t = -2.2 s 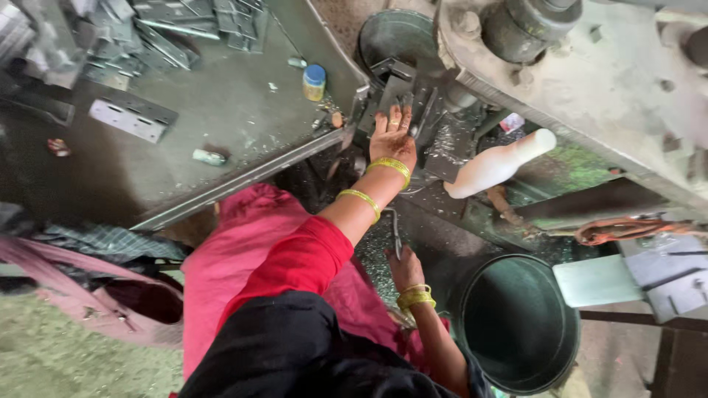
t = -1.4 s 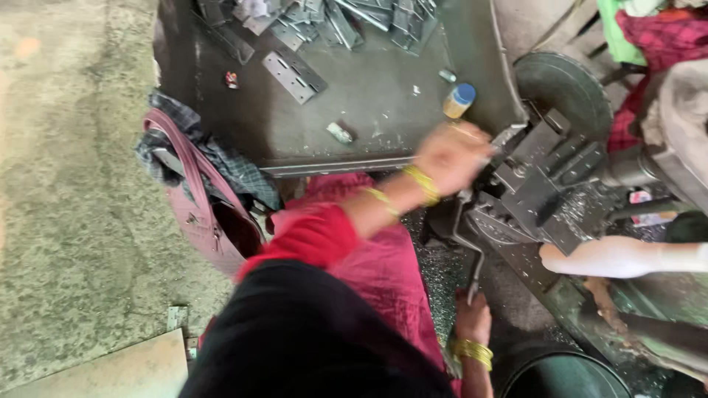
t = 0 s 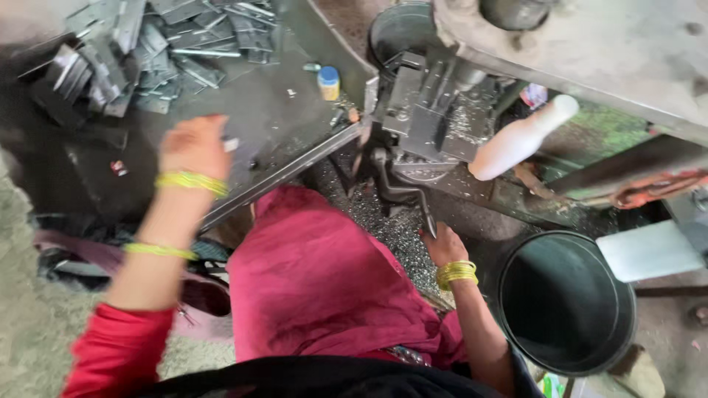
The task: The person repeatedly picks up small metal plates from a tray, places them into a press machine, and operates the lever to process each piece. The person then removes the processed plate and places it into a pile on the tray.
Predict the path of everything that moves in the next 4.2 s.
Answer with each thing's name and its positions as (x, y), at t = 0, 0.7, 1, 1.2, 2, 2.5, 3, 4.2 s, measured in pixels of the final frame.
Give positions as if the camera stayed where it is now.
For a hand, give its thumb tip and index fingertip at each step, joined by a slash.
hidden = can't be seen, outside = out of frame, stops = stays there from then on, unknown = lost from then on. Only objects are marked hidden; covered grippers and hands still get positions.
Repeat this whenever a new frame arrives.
bent metal lever handle: (426, 212) (434, 208) (428, 219) (428, 223) (421, 225) (440, 199) (440, 201) (422, 227)
steel hinge plate: (225, 142) (437, 99) (430, 100) (430, 98) (433, 91) (434, 136) (440, 129) (427, 114)
left hand: (227, 147)/(228, 132) (421, 143)/(422, 130) (417, 137)/(419, 124) (423, 133)/(420, 123) (421, 110)/(420, 88) (422, 158)/(425, 146) (433, 142)/(431, 123) (419, 147)/(419, 119)
right hand: (422, 229)/(435, 230) (428, 232)/(444, 226) (427, 236)/(440, 237) (425, 238)/(438, 238) (422, 240)/(434, 243) (456, 202)/(466, 194) (436, 210)/(449, 204) (416, 242)/(428, 247)

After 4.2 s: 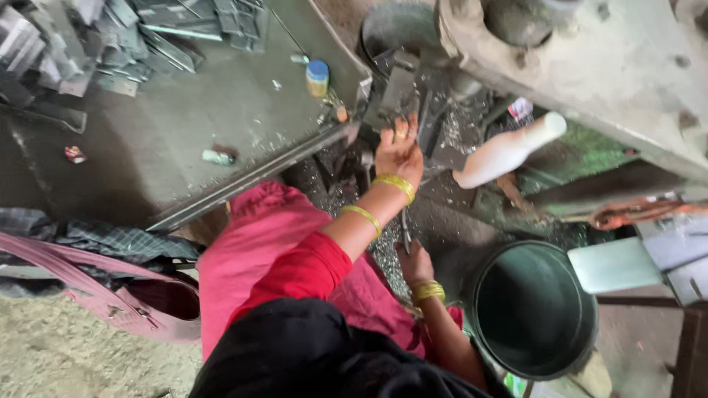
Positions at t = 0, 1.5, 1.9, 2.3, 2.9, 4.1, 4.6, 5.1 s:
bent metal lever handle: (405, 232) (403, 223) (404, 230) (411, 223) (421, 218) (425, 213) (416, 234) (409, 232)
steel hinge plate: (53, 115) (53, 115) (53, 115) (37, 130) (19, 147) (417, 123) (427, 120) (422, 110)
left hand: (408, 153)/(409, 123) (402, 130)/(401, 107) (397, 120)/(394, 100) (414, 108)/(417, 84) (89, 140)/(80, 139) (408, 165)/(402, 161) (407, 146)/(403, 141) (414, 138)/(406, 131)
right hand: (398, 247)/(409, 253) (400, 239)/(412, 242) (398, 244)/(407, 246) (408, 245)/(416, 248) (436, 206)/(443, 200) (433, 223)/(437, 204) (403, 248)/(416, 254) (407, 246)/(418, 250)

